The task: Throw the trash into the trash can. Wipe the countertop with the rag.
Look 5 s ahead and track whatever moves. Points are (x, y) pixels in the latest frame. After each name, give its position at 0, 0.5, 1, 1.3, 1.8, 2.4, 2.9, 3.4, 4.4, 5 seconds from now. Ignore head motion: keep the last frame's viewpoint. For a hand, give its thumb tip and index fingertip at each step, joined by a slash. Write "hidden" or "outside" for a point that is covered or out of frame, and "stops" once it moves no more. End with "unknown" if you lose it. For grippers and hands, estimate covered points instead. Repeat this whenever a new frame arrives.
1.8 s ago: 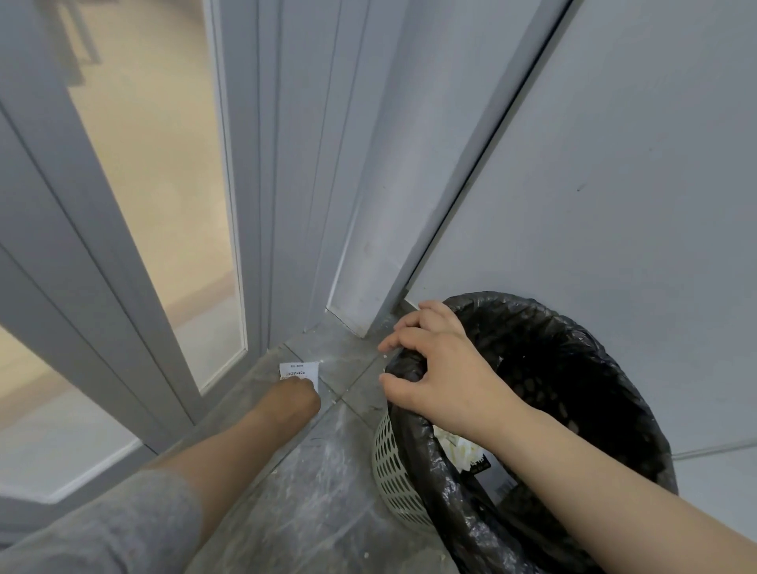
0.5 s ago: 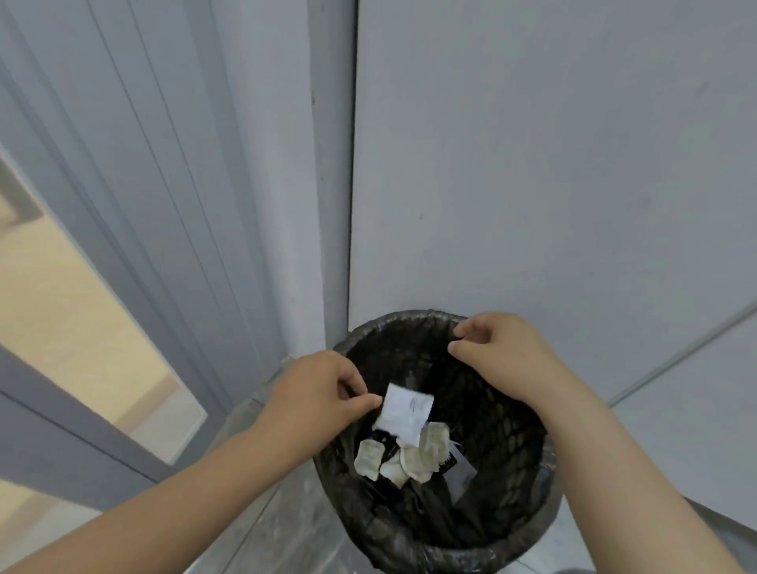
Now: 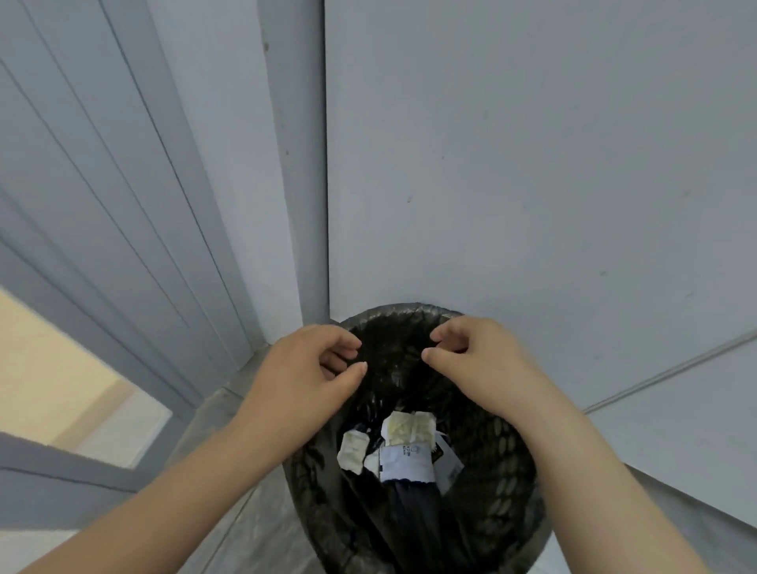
left hand: (364, 365)/(367, 349) (470, 168)/(490, 74) unknown
right hand: (424, 348)/(427, 334) (694, 261)/(653, 237) unknown

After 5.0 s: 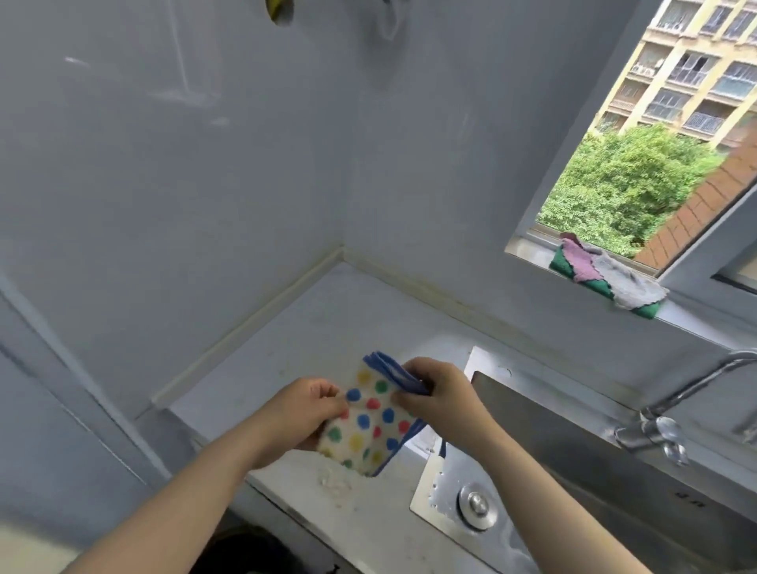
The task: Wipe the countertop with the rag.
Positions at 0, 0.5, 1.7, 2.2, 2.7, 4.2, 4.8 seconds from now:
polka-dot rag with blue trim: (370, 417) (259, 434) (349, 303) (355, 258) (337, 271) (347, 281) (329, 274)
left hand: (348, 404)/(346, 414) (268, 415)/(271, 417) (297, 305)/(295, 295) (302, 301)/(294, 286) (295, 328)/(294, 299) (301, 313)/(297, 279) (300, 315)/(297, 281)
right hand: (407, 399)/(400, 394) (297, 448)/(268, 428) (356, 301)/(357, 305) (366, 262)/(365, 259) (348, 284)/(344, 278) (360, 278)/(354, 275) (342, 281)/(332, 274)

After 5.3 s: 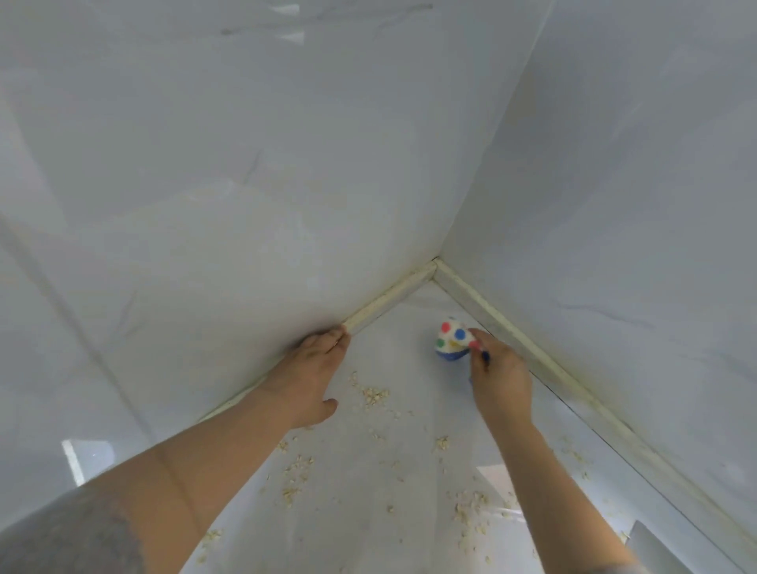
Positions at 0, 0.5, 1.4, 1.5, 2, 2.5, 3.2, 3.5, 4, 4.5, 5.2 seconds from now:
polka-dot rag with blue trim: (454, 338) (430, 396) (486, 408) (474, 432) (556, 417) (493, 463) (587, 458) (528, 504) (626, 486) (557, 555) outside
left hand: (347, 394)/(350, 322) (350, 397)/(350, 322) (411, 472)/(408, 371) (406, 480)/(408, 373) (403, 482)/(406, 374) (406, 482)/(408, 375) (458, 533)/(475, 419) (457, 533)/(473, 420) (457, 533)/(473, 420) (460, 535)/(472, 426) outside/(357, 487)
right hand: (478, 346)/(466, 331) (452, 414)/(442, 392) (510, 430)/(498, 405) (498, 456)/(485, 430) (586, 429)/(572, 417) (519, 481)/(508, 455) (611, 481)/(596, 463) (551, 532)/(541, 501) (651, 511)/(637, 514) outside/(573, 558) outside

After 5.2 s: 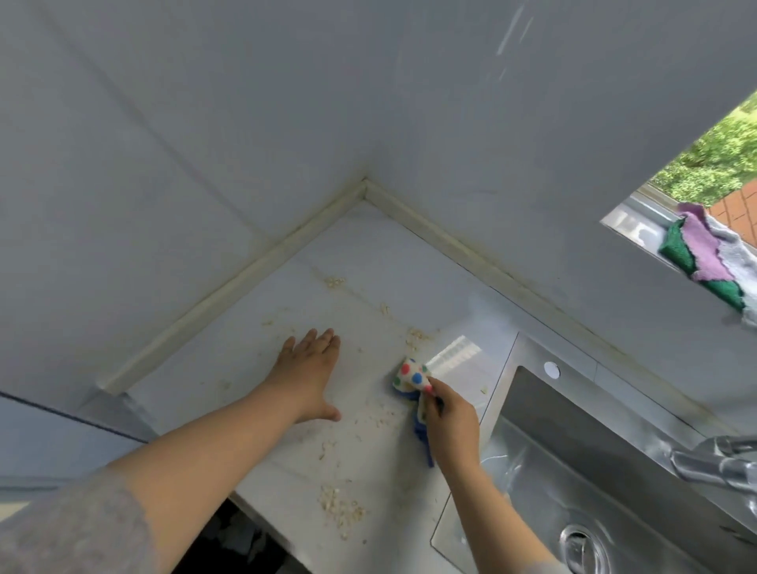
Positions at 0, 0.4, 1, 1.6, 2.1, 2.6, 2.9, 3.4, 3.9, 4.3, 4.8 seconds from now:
polka-dot rag with blue trim: (413, 380) (414, 395) (441, 321) (379, 356) (391, 291) (331, 336) (359, 260) (294, 309) (306, 245) (263, 283) (229, 363)
left hand: (344, 407)/(336, 328) (314, 461)/(309, 366) (341, 424)/(329, 337) (331, 420)/(315, 337) (298, 417)/(275, 332) (285, 409)/(250, 324) (275, 399)/(234, 317) (274, 395)/(227, 316) (275, 393)/(226, 314) (262, 393)/(208, 322) (221, 423)/(157, 358)
right hand: (431, 388)/(416, 385) (436, 399)/(427, 391) (463, 321)/(451, 321) (401, 355)/(388, 352) (410, 290)/(405, 287) (352, 329)/(339, 327) (377, 257)/(372, 256) (311, 308)/(306, 302) (316, 249)/(313, 242) (274, 289)/(270, 287) (243, 348)/(228, 352)

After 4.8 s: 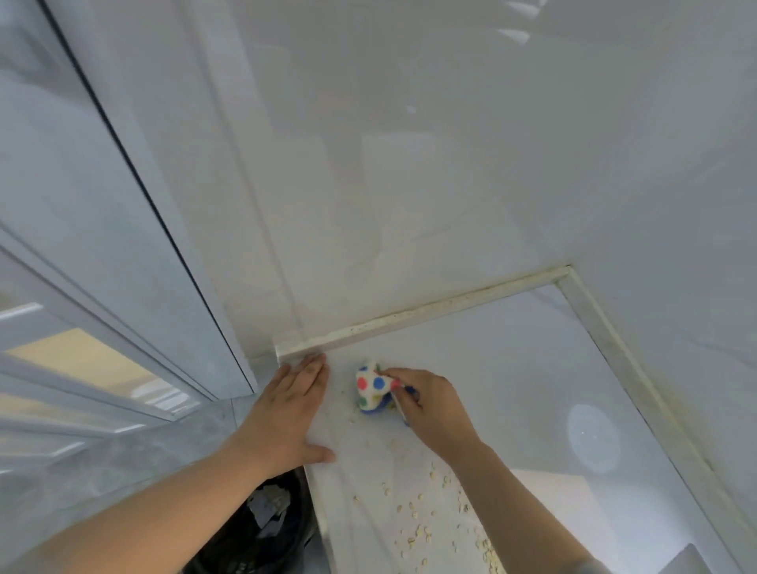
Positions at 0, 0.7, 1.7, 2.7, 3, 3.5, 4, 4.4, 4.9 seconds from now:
polka-dot rag with blue trim: (375, 388) (347, 423) (320, 503) (407, 434) (454, 436) (463, 388) (509, 434) (502, 435) (582, 476)
left hand: (345, 442)/(325, 350) (327, 454)/(306, 362) (285, 455)/(278, 369) (372, 440)/(365, 364) (372, 439)/(367, 364) (370, 440)/(367, 365) (407, 436)/(409, 374) (445, 434)/(450, 374) (447, 436)/(451, 377)
right hand: (394, 382)/(378, 376) (377, 430)/(351, 412) (357, 496)/(331, 475) (434, 453)/(415, 425) (480, 445)/(465, 422) (483, 401)/(472, 383) (535, 449)/(525, 425) (524, 453)/(516, 432) (607, 497)/(596, 475)

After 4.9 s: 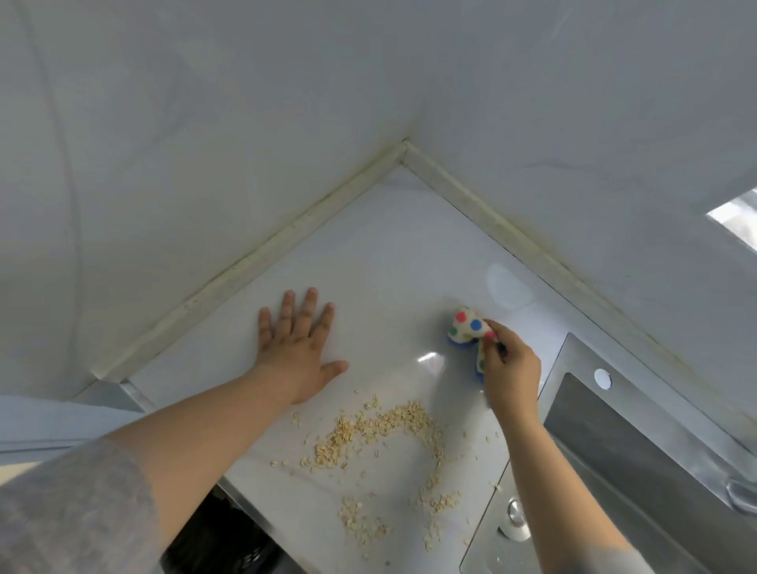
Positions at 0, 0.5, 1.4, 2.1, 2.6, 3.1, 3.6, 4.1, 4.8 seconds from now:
polka-dot rag with blue trim: (470, 329) (418, 386) (458, 433) (432, 451) (451, 453) (460, 511) (419, 513) (417, 521) (344, 502)
left hand: (345, 358)/(328, 302) (346, 358)/(328, 300) (395, 369)/(389, 321) (351, 423)/(343, 354) (336, 477)/(326, 356) (296, 516)/(288, 383) (273, 525)/(281, 383) (272, 516)/(281, 382) (248, 494)/(278, 382)
right hand: (491, 336)/(480, 321) (438, 394)/(426, 376) (476, 455)/(470, 430) (456, 468)/(442, 453) (463, 475)/(448, 463) (478, 537)/(463, 521) (436, 535)/(420, 522) (425, 547)/(406, 545) (360, 526)/(344, 512)

